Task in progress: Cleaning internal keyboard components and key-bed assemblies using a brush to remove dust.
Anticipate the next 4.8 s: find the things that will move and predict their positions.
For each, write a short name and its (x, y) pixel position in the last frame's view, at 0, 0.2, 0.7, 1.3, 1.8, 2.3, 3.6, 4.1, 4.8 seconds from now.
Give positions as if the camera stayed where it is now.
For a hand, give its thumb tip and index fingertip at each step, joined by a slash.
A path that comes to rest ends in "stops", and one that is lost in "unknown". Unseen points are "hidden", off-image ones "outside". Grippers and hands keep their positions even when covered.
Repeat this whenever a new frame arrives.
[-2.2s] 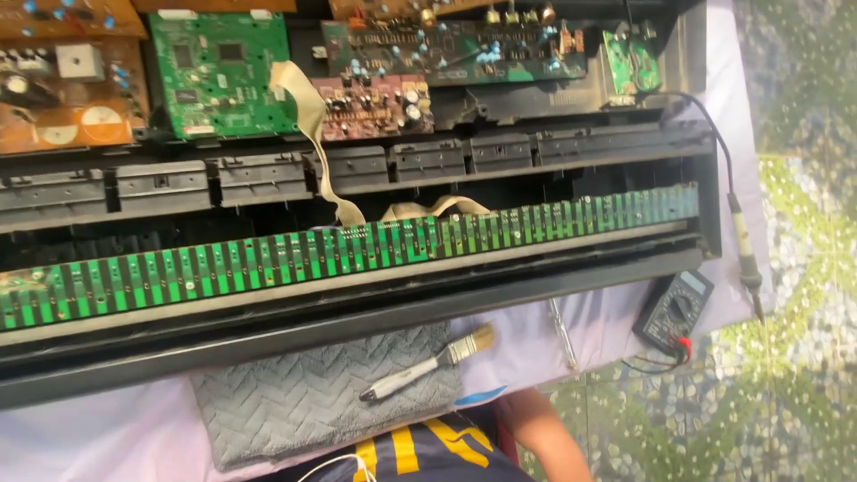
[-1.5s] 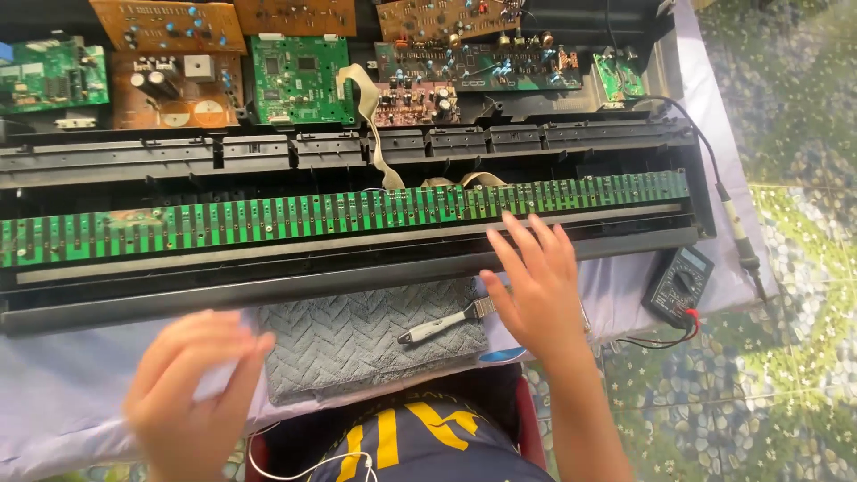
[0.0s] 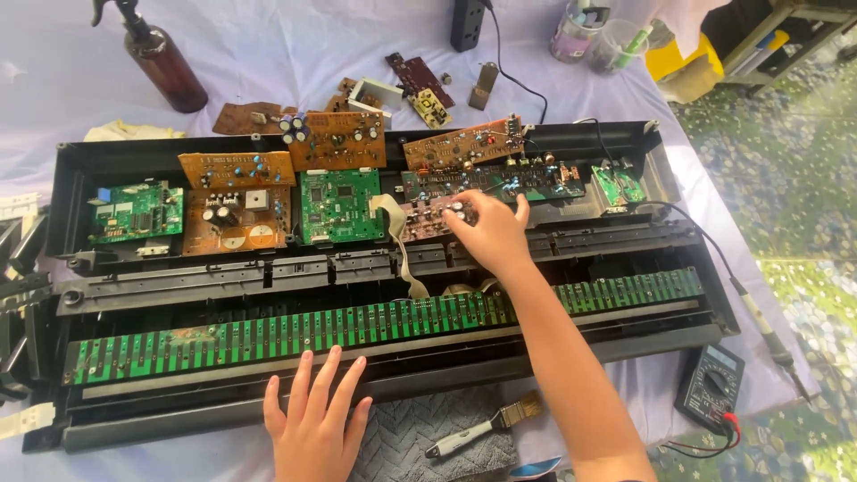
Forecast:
small pinkish-brown circuit board: (437, 217) (464, 204) (465, 205) (462, 210) (481, 198) (470, 219) (448, 232) stops
paintbrush with black and white handle: (482, 428) (482, 428) (482, 428) (482, 428) (482, 428) (482, 428) (482, 428) (488, 429) (508, 409)
right hand: (447, 211)/(452, 206) (475, 199)/(479, 191) (471, 212)/(488, 174) (466, 219)/(493, 182) (492, 192)/(521, 165) (493, 199)/(509, 183) (476, 248)/(466, 257) (438, 470)/(438, 447) (482, 428)/(468, 407)

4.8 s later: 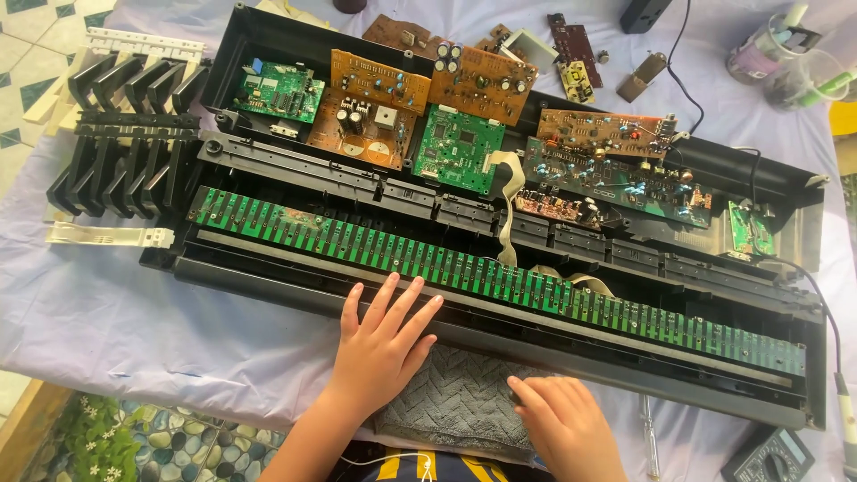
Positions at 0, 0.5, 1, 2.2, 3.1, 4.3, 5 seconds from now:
paintbrush with black and white handle: (552, 399) (624, 416) (616, 352) hidden (575, 403) (628, 420) (503, 441)
section of five black piano keys: (126, 158) (126, 158) (126, 158) (125, 155) outside (463, 314) (451, 318)
left hand: (434, 335)/(441, 300) (422, 324)/(417, 285) (401, 316)/(387, 274) (191, 165)/(139, 162) outside (431, 330)/(444, 303) (409, 318)/(427, 296)
right hand: (526, 405)/(520, 380) (629, 434)/(603, 417) (633, 368)/(613, 361) unknown

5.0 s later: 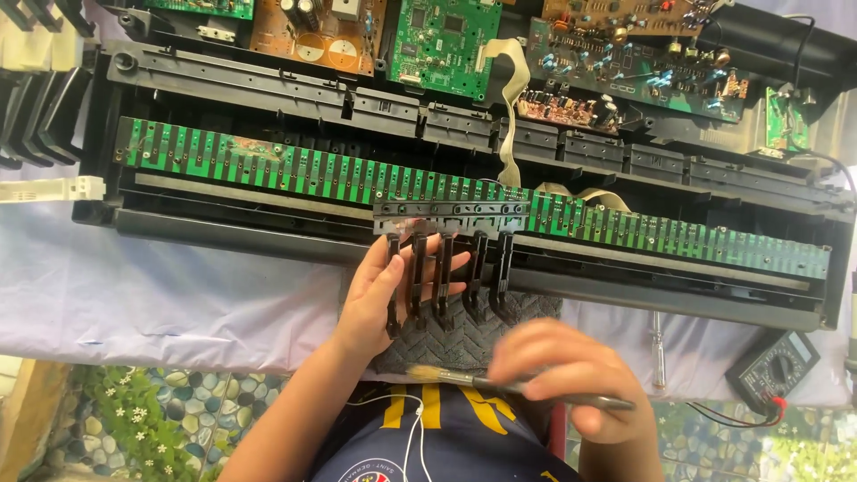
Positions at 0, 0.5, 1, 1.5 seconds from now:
paintbrush with black and white handle: (516, 388) (507, 278) (482, 271) (499, 312)
section of five black piano keys: (449, 254) (455, 258) (445, 275) (446, 278)
left hand: (401, 258)/(419, 231) (418, 270)/(420, 222) (426, 283)/(416, 207) (388, 250)/(432, 218)
right hand: (560, 408)/(510, 384) (517, 366)/(501, 342) (507, 340)/(488, 336) (519, 384)/(497, 378)

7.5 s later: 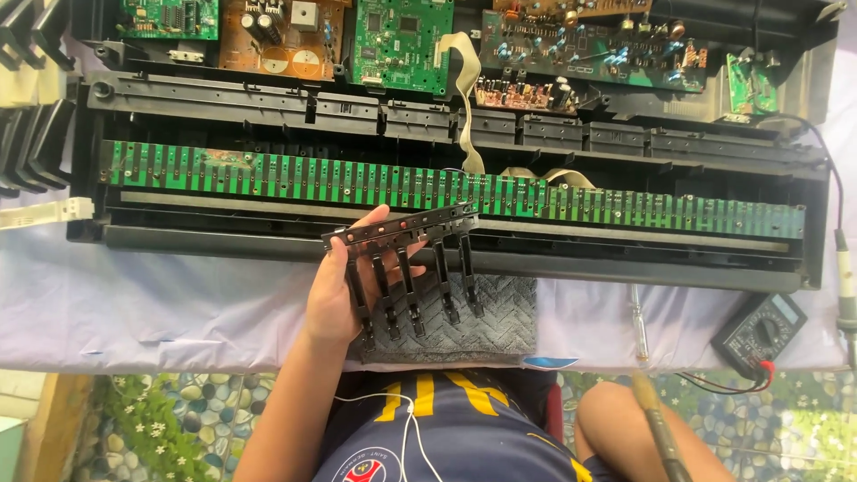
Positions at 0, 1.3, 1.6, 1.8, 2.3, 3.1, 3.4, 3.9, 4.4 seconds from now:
paintbrush with black and white handle: hidden hidden hidden (557, 323) (552, 299) (558, 312) (504, 330) (502, 338) (469, 325)

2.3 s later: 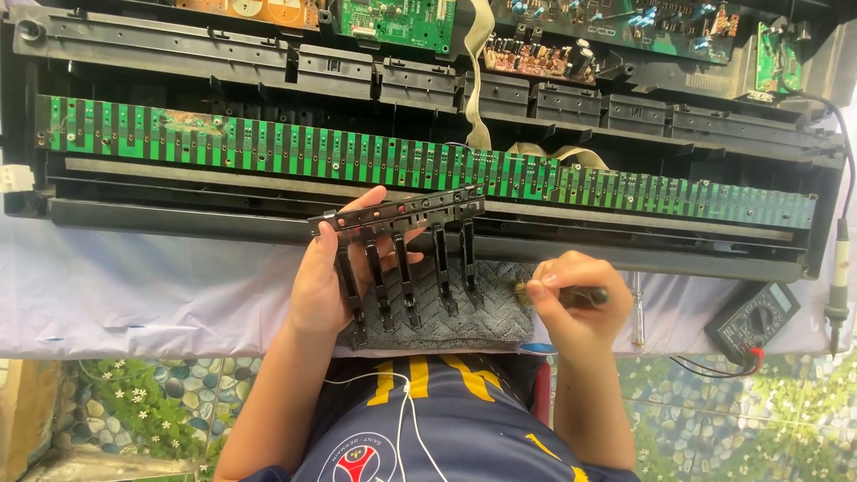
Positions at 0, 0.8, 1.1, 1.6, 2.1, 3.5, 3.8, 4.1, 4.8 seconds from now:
paintbrush with black and white handle: (562, 295) (574, 315) (515, 335) (512, 343) (476, 328) (423, 357) (450, 370) (456, 371) (475, 366)
section of five black piano keys: (403, 250) (401, 252) (402, 256) (408, 259) (407, 256) (407, 260) (410, 264) (414, 265) (437, 276)
left hand: (324, 223)/(384, 191) (328, 223)/(383, 191) (330, 224)/(384, 190) (334, 227)/(387, 192) (330, 226)/(379, 187) (332, 229)/(387, 195) (336, 240)/(391, 200) (342, 265)/(391, 214) (368, 285)/(420, 236)
right hand: (527, 281)/(543, 288) (565, 306)/(542, 284) (508, 356)/(492, 327) (511, 377)/(501, 353) (480, 373)/(472, 348) (445, 405)/(405, 368) (459, 395)/(419, 388) (469, 387)/(437, 391) (460, 378)/(423, 378)

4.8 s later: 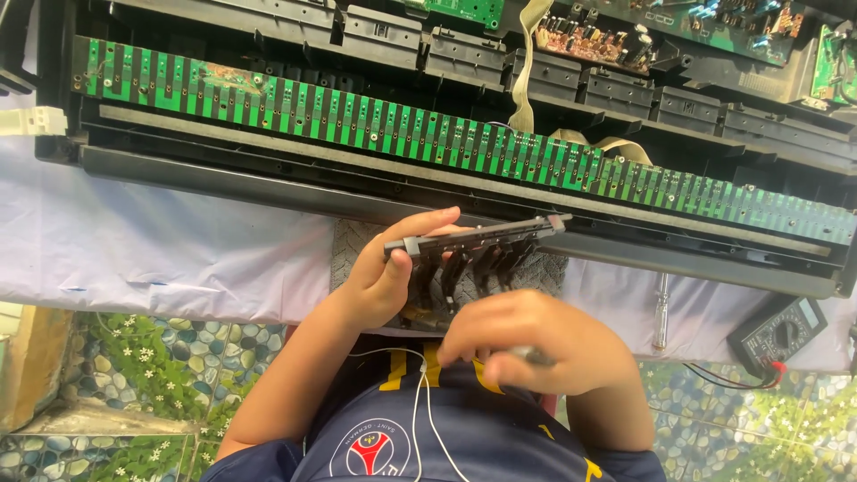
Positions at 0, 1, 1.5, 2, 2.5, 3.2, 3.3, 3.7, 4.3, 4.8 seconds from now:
paintbrush with black and white handle: (516, 351) (555, 342) (588, 336) (549, 331) (582, 372) (615, 174) (589, 202) (570, 217) (572, 256) (599, 220)
section of five black piano keys: (474, 257) (467, 249) (473, 267) (465, 261) (469, 275) (466, 156) (464, 153) (458, 152) (461, 171) (463, 172)
left hand: (405, 260)/(457, 215) (392, 234)/(443, 199) (446, 271)/(458, 251) (443, 266)/(459, 256) (436, 259)/(449, 243) (400, 119)/(441, 101) (400, 117)/(442, 98) (393, 115)/(439, 103) (400, 125)/(448, 116) (402, 132)/(450, 118)
right hand: (505, 361)/(455, 360) (573, 363)/(510, 356) (625, 386)/(555, 359) (556, 384)/(514, 355) (617, 438)/(554, 390) (655, 234)/(641, 210) (649, 226)/(611, 213) (667, 226)/(588, 230) (682, 245)/(588, 257) (708, 248)/(622, 228)

